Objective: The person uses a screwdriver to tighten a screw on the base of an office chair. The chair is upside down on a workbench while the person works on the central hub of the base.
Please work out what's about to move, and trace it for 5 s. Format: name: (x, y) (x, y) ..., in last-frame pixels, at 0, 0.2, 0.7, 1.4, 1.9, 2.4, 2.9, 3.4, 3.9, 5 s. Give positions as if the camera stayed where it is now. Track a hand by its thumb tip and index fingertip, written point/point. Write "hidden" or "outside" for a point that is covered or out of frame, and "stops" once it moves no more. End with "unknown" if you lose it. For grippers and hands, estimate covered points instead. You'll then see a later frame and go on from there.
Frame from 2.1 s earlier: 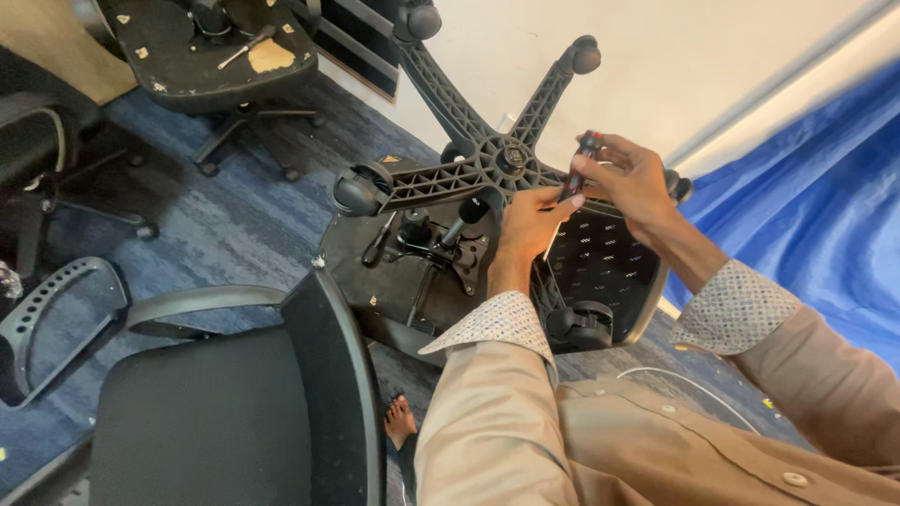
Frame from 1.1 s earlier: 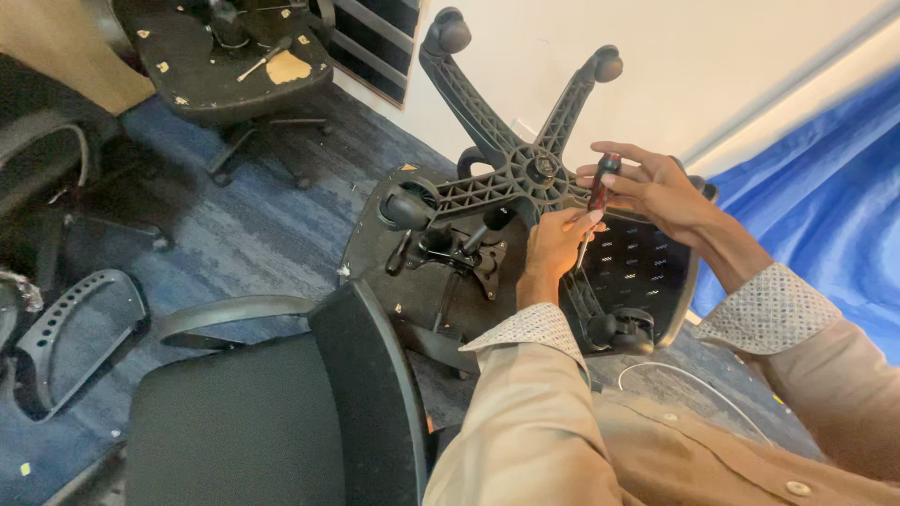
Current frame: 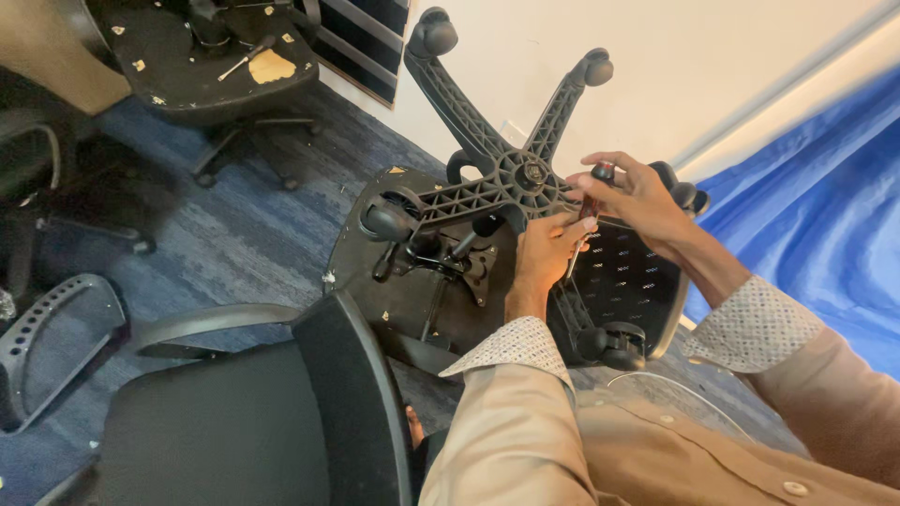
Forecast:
left hand: (595, 220)/(592, 220) (603, 226)/(586, 215) (599, 221)/(589, 219) (609, 233)/(584, 217) (600, 227)/(584, 218) (596, 226)/(589, 226) (596, 224)/(586, 224) (591, 225)/(583, 222) (596, 227)/(582, 228) (591, 229)/(574, 225)
right hand: (587, 182)/(585, 163) (600, 198)/(597, 171) (606, 191)/(597, 166) (597, 199)/(603, 185) (601, 197)/(594, 173) (602, 191)/(586, 164) (598, 175)/(585, 164) (572, 185)/(581, 177) (576, 185)/(590, 184) (573, 184)/(591, 182)

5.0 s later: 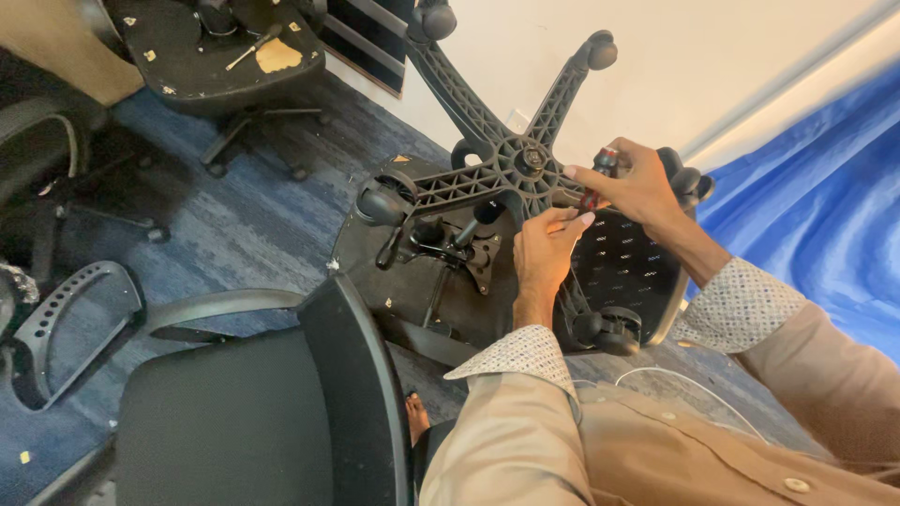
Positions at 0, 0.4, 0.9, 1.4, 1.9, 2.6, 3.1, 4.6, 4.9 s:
right hand: (573, 173)/(592, 171) (596, 184)/(602, 160) (602, 186)/(597, 162) (604, 186)/(596, 164) (599, 189)/(591, 159) (580, 183)/(593, 171) (581, 187)/(597, 176) (591, 189)/(592, 170) (597, 182)/(588, 165)

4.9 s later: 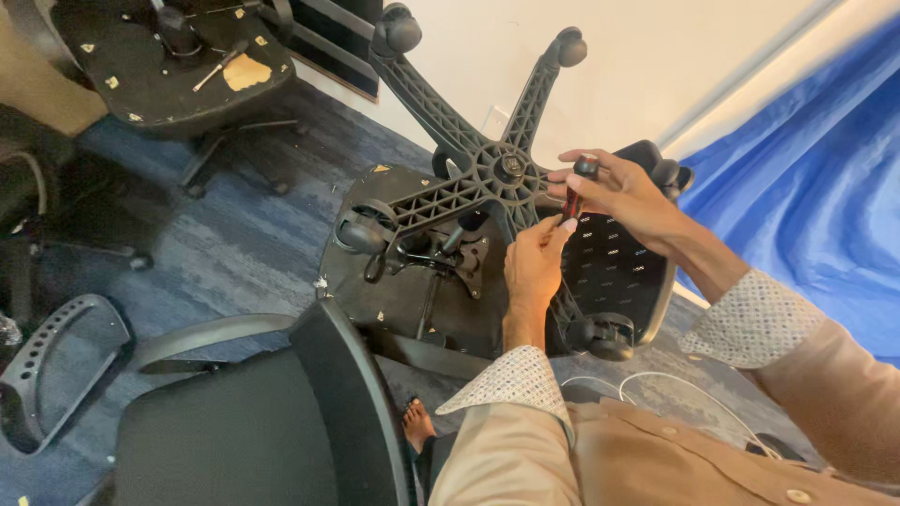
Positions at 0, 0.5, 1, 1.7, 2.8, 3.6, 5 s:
left hand: (570, 223)/(562, 217) (581, 222)/(568, 216) (576, 220)/(557, 209) (567, 211)/(557, 209) (569, 210)/(565, 206) (581, 220)/(565, 210) (572, 205)/(576, 213)
right hand: (575, 183)/(565, 164) (560, 184)/(558, 169) (554, 189)/(565, 169) (580, 187)/(567, 149) (576, 174)/(563, 146) (558, 192)/(572, 181) (569, 172)/(556, 155)

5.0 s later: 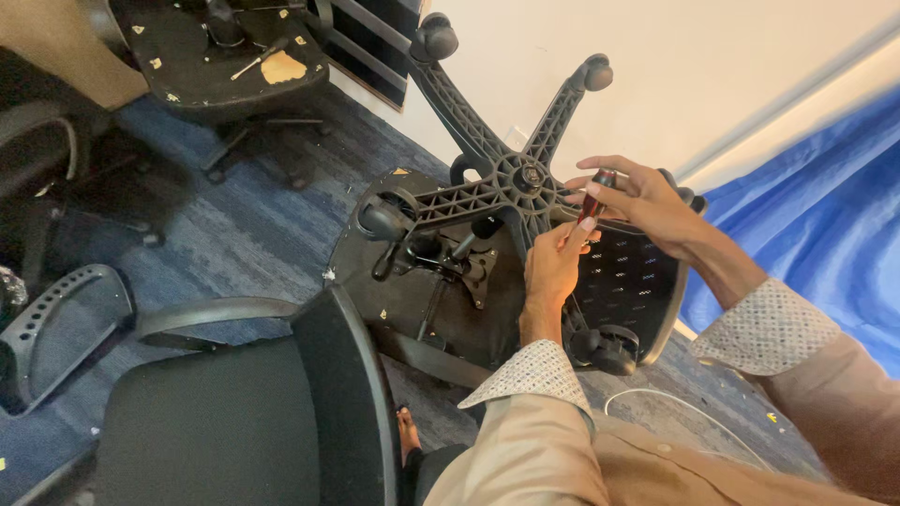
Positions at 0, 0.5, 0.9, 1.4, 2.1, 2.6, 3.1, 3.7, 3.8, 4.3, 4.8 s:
left hand: (591, 220)/(593, 229) (583, 220)/(581, 220) (595, 225)/(584, 220) (589, 220)/(576, 215) (592, 226)/(581, 222) (592, 226)/(580, 218) (588, 222)/(576, 215) (586, 220)/(586, 224) stops
right hand: (593, 186)/(582, 170) (592, 190)/(581, 171) (576, 193)/(594, 185) (583, 190)/(597, 164) (569, 185)/(575, 179) (573, 186)/(581, 186) (575, 185)/(590, 168) (574, 188)/(574, 166) (595, 191)/(580, 161) (596, 181)/(584, 160) (588, 179)/(578, 161)

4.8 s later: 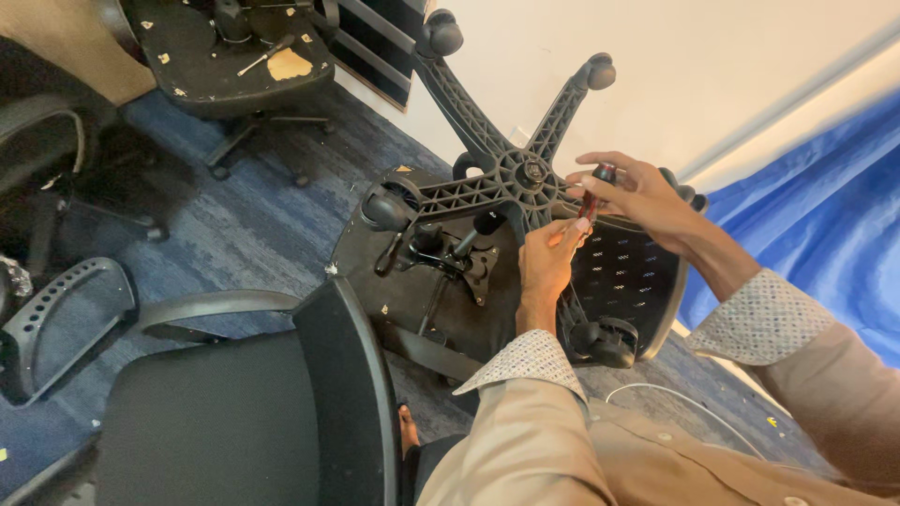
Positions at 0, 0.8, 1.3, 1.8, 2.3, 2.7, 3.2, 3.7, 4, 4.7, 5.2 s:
red and black screwdriver: (588, 211) (590, 214) (591, 215) (590, 215) (587, 227) (609, 250) (554, 256) (539, 211) (525, 216) (522, 203) (528, 202)
left hand: (587, 223)/(584, 225) (592, 224)/(580, 223) (594, 227)/(580, 223) (592, 229)/(583, 228) (579, 220)/(583, 230) (581, 310)/(543, 298) (508, 285)/(488, 266) (524, 198)/(517, 228) (502, 212)/(512, 209) (505, 204)/(503, 205) (520, 208)/(518, 202)
right hand: (588, 180)/(578, 163) (594, 199)/(599, 185) (595, 202)/(595, 184) (598, 206)/(597, 182) (600, 207)/(591, 183) (615, 242)/(616, 238) (575, 271)/(560, 243) (532, 204)/(538, 214) (524, 226)/(527, 207) (528, 213)/(539, 199) (530, 200)/(548, 213)

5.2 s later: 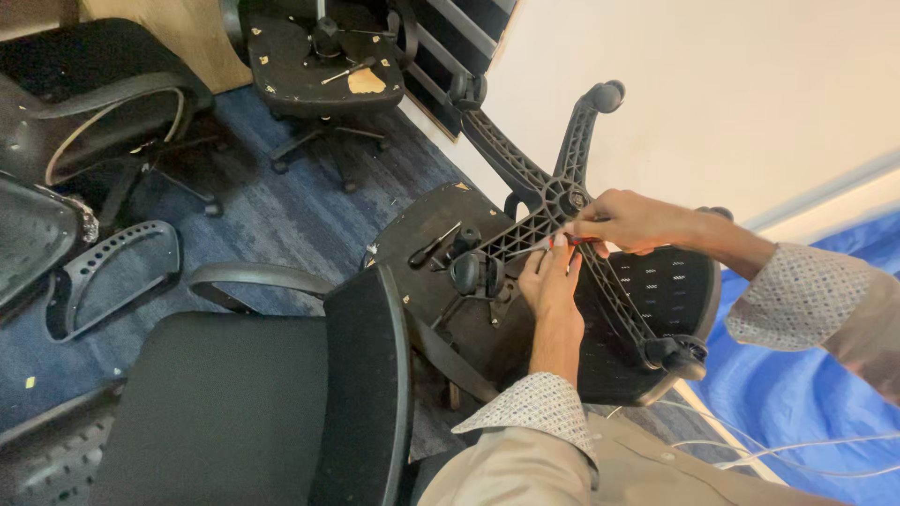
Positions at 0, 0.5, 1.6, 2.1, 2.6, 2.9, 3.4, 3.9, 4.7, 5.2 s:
red and black screwdriver: (568, 235) (570, 236) (573, 238) (569, 232) (574, 239) (582, 248) (589, 214) (569, 233) (571, 229) (570, 225)
left hand: (560, 239)/(557, 236) (556, 237)/(558, 230) (566, 217)/(572, 227) (563, 221)/(566, 239) (568, 232)/(566, 240) (574, 238)/(554, 231) (584, 209)/(573, 213) (559, 213)/(565, 234) (564, 225)/(557, 225) (559, 218)/(559, 219)
right hand: (572, 230)/(585, 245) (581, 243)/(606, 252) (596, 254)/(586, 233) (594, 252)/(577, 223) (600, 255)/(588, 233) (594, 265)/(582, 245) (600, 227)/(595, 208) (593, 248)/(575, 225) (576, 211)/(603, 236) (580, 222)/(584, 225)

